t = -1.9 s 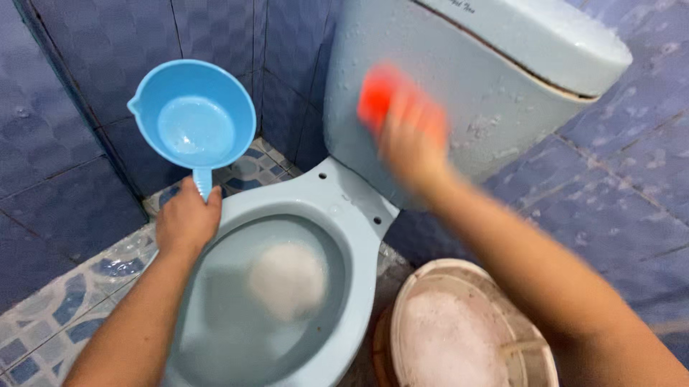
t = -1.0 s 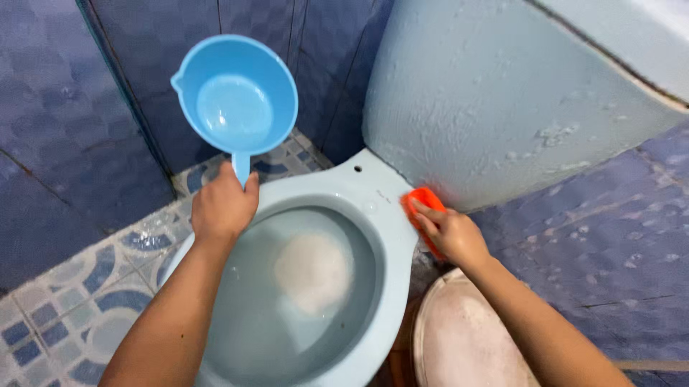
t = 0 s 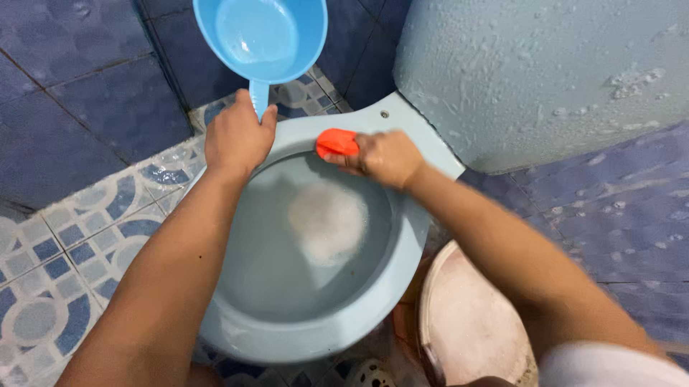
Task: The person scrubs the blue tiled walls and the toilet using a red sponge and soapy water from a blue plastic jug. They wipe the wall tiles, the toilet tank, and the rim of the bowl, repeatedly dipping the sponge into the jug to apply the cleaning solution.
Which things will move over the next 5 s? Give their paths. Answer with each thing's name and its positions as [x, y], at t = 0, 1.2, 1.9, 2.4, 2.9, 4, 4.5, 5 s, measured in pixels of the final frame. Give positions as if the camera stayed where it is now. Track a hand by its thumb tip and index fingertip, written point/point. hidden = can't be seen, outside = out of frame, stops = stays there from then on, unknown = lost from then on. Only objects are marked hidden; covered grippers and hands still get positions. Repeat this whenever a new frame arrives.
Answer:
blue plastic jug: [259, 29] [265, 18] [252, 20] [254, 58] [251, 69] [223, 99] [193, 111] [185, 101]
red scrubbing sponge brush: [342, 145] [387, 179] [416, 204] [459, 171] [446, 190] [369, 86] [282, 139] [364, 120]
left hand: [274, 107]/[250, 107] [274, 103]/[250, 101] [269, 106]/[242, 105] [257, 154]/[233, 150] [255, 155]/[231, 153] [249, 174]/[228, 178] [233, 189]/[207, 193] [224, 172]/[199, 175]
right hand: [351, 169]/[375, 161] [395, 185]/[409, 185] [407, 204]/[412, 213] [440, 182]/[444, 176] [435, 189]/[436, 181] [354, 93]/[359, 103] [291, 152]/[288, 127] [362, 141]/[364, 132]

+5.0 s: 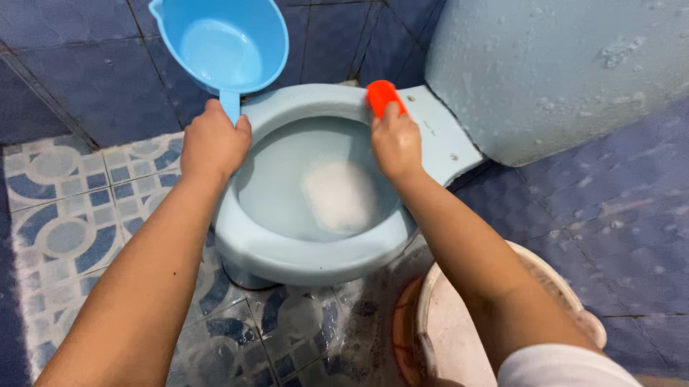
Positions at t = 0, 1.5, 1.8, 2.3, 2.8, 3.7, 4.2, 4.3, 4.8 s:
blue plastic jug: [223, 41] [210, 27] [214, 30] [205, 31] [199, 44] [69, 97] [144, 72] [154, 56] [160, 57]
red scrubbing sponge brush: [385, 102] [383, 206] [285, 220] [299, 202] [393, 153] [259, 189] [288, 78] [247, 109] [288, 89]
left hand: [244, 116]/[220, 116] [236, 107]/[210, 106] [237, 107]/[213, 108] [232, 108]/[207, 102] [221, 118]/[196, 112] [136, 156]/[130, 164] [205, 133]/[203, 148] [214, 130]/[207, 143] [223, 127]/[210, 138]
right hand: [380, 123]/[384, 115] [335, 216]/[351, 218] [273, 211]/[307, 219] [291, 209]/[306, 221] [372, 176]/[389, 190] [247, 177]/[247, 174] [269, 111]/[262, 72] [257, 131]/[247, 92] [295, 106]/[297, 103]

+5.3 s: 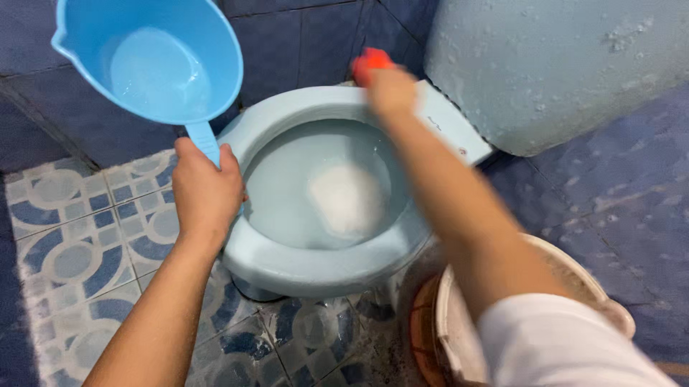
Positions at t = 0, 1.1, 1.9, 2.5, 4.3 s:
blue plastic jug: [151, 58] [186, 34] [224, 62] [235, 74] [494, 293]
red scrubbing sponge brush: [372, 67] [425, 196] [393, 261] [417, 239] outside
left hand: [227, 144]/[204, 152] [226, 120]/[202, 121] [232, 122]/[212, 120] [239, 130]/[218, 132] [453, 337]/[453, 320]
right hand: [370, 90]/[374, 89] [437, 202]/[422, 173] [400, 263]/[415, 238] [427, 238]/[433, 213] outside

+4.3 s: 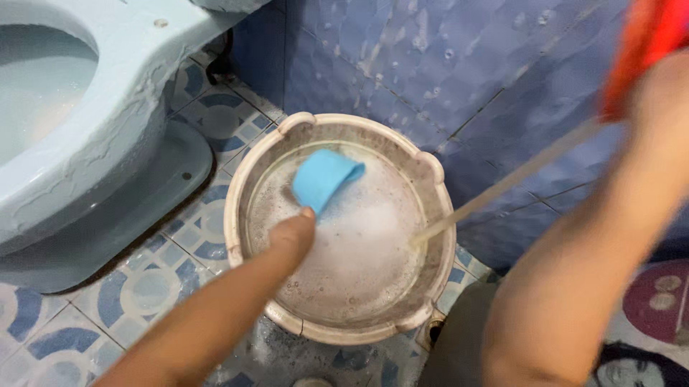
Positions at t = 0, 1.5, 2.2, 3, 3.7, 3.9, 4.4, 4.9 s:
blue plastic jug: [324, 180] hidden hidden outside outside outside outside outside
red scrubbing sponge brush: [644, 45] outside outside outside outside outside outside outside
left hand: [295, 238]/[296, 222] outside unknown
right hand: [675, 13]/[683, 5] outside/[23, 67] outside outside outside outside outside outside

